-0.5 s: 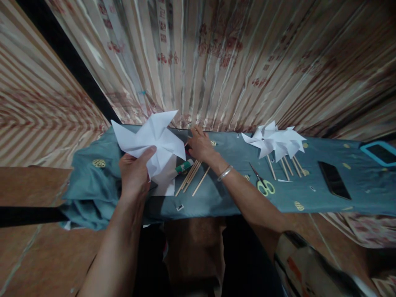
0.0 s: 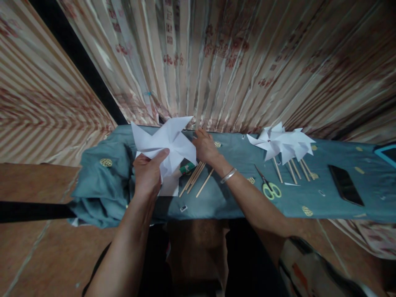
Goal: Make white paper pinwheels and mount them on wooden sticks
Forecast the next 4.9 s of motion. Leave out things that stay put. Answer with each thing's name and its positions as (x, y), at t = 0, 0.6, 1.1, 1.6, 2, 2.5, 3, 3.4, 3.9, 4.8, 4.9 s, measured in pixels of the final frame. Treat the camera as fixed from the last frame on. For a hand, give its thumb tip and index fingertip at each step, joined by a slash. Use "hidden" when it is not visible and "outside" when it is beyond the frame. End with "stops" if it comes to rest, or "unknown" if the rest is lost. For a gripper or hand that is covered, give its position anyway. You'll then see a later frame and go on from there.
white paper pinwheel: (169, 148) (171, 148) (170, 148) (170, 147) (170, 148) (170, 148) (169, 147) (171, 147) (190, 151) (211, 158) (212, 159)
left hand: (171, 149)/(164, 148) (174, 149)/(165, 148) (171, 148)/(164, 149) (172, 148)/(165, 149) (173, 148)/(165, 149) (172, 148)/(165, 150) (171, 148)/(165, 148) (174, 147)/(166, 145) (193, 151)/(186, 150) (213, 158)/(206, 156) (214, 160)/(208, 157)
right hand: (193, 147)/(192, 147) (194, 146)/(192, 146) (193, 147)/(193, 148) (193, 147)/(193, 148) (194, 147)/(192, 148) (194, 148)/(192, 148) (195, 145)/(194, 147) (204, 149)/(204, 152) (227, 175)/(226, 177) (232, 176)/(227, 178) (237, 174)/(234, 175)

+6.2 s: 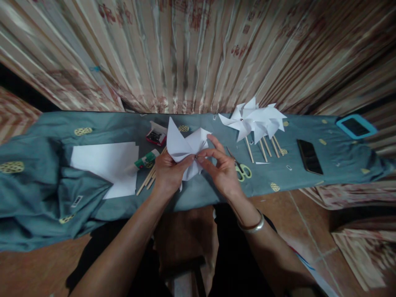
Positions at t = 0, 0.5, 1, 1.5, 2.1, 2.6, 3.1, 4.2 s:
white paper pinwheel: (192, 154) (193, 155) (193, 153) (195, 155) (194, 161) (196, 162) stops
left hand: (195, 156)/(190, 152) (194, 156)/(192, 153) (195, 157)/(191, 153) (198, 158)/(191, 153) (197, 163)/(192, 159) (197, 164)/(192, 160) (198, 165)/(193, 162) (199, 167)/(193, 163)
right hand: (198, 158)/(198, 159) (197, 158)/(197, 158) (197, 157)/(197, 158) (200, 157)/(199, 150) (198, 163)/(199, 160) (198, 166)/(199, 162) (198, 167)/(200, 165) (198, 167)/(198, 165)

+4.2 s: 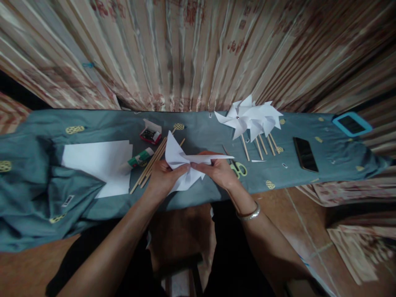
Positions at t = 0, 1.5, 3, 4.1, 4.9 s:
white paper pinwheel: (189, 163) (200, 179) (225, 195) (219, 172) (205, 167)
wooden stick: (183, 143) (181, 154) (223, 171) (182, 205) (181, 203)
left hand: (193, 166)/(187, 162) (180, 156)/(181, 151) (214, 193)/(206, 190) (199, 190)/(202, 189) (191, 187)/(188, 193)
right hand: (190, 166)/(192, 164) (210, 180)/(201, 179) (236, 186)/(234, 183) (224, 174)/(219, 168) (209, 168)/(205, 162)

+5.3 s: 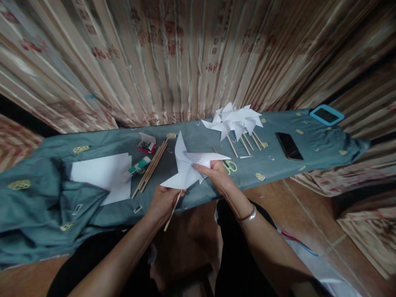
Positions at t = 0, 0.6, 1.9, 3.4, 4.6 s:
white paper pinwheel: (191, 165) (190, 165) (178, 181) (176, 180) (163, 146)
wooden stick: (177, 201) (177, 202) (183, 223) (184, 223) (176, 185)
left hand: (188, 188)/(185, 189) (190, 187)/(186, 184) (185, 200)/(185, 201) (186, 206)/(190, 203) (179, 169)/(182, 169)
right hand: (192, 165)/(192, 162) (191, 164)/(190, 160) (178, 186)/(178, 179) (175, 185)/(181, 179) (192, 183)/(197, 193)

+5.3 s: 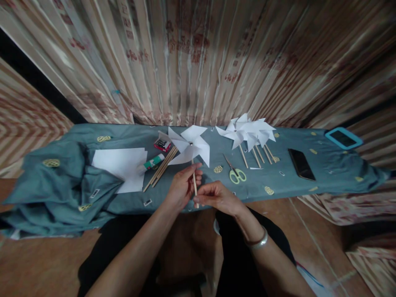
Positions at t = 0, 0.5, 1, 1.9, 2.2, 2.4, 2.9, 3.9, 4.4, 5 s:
white paper pinwheel: (191, 144) (193, 143) (193, 142) (200, 147) (200, 147) (200, 146) (200, 146) (201, 147) (203, 149) (199, 147)
wooden stick: (194, 177) (196, 176) (195, 175) (200, 179) (201, 178) (201, 178) (201, 178) (202, 181) (200, 182) (199, 179)
small metal thumbtack: (191, 144) (193, 143) (193, 142) (200, 147) (200, 147) (200, 146) (200, 146) (201, 147) (203, 149) (199, 147)
left hand: (200, 165)/(201, 166) (199, 167)/(198, 167) (200, 172)/(196, 168) (206, 177)/(201, 173) (205, 177)/(201, 173) (205, 177)/(201, 173) (207, 177)/(202, 173) (207, 178)/(202, 175) (207, 179)/(203, 176) (204, 177)/(199, 173)
right hand: (193, 201)/(197, 207) (195, 197)/(197, 204) (200, 189)/(202, 196) (216, 162)/(218, 158) (214, 164)/(216, 160) (213, 164)/(216, 161) (211, 166)/(212, 163) (204, 171)/(206, 168) (231, 151)/(232, 152) (218, 159)/(221, 156)

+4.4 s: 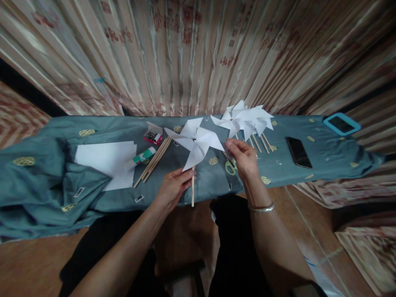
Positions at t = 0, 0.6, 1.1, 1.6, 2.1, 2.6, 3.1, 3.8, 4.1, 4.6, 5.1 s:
white paper pinwheel: (194, 139) (190, 138) (189, 138) (188, 138) (188, 138) (189, 140) (188, 139) (183, 138) stops
small metal thumbtack: (194, 139) (190, 138) (189, 138) (188, 138) (188, 138) (189, 140) (187, 139) (183, 138) stops
left hand: (200, 172)/(196, 169) (197, 170)/(192, 166) (196, 169)/(191, 166) (196, 171)/(192, 165) (196, 171)/(194, 167) (195, 176)/(193, 171) (193, 176)/(190, 169) stops
right hand: (226, 142)/(227, 142) (212, 151)/(215, 147) (199, 160)/(203, 159) (201, 156)/(202, 164) (192, 160)/(195, 167) (222, 140)/(225, 139) (211, 146)/(214, 142) (199, 157)/(203, 153) (195, 161)/(199, 155) (191, 164)/(194, 160) (199, 155)/(201, 161)

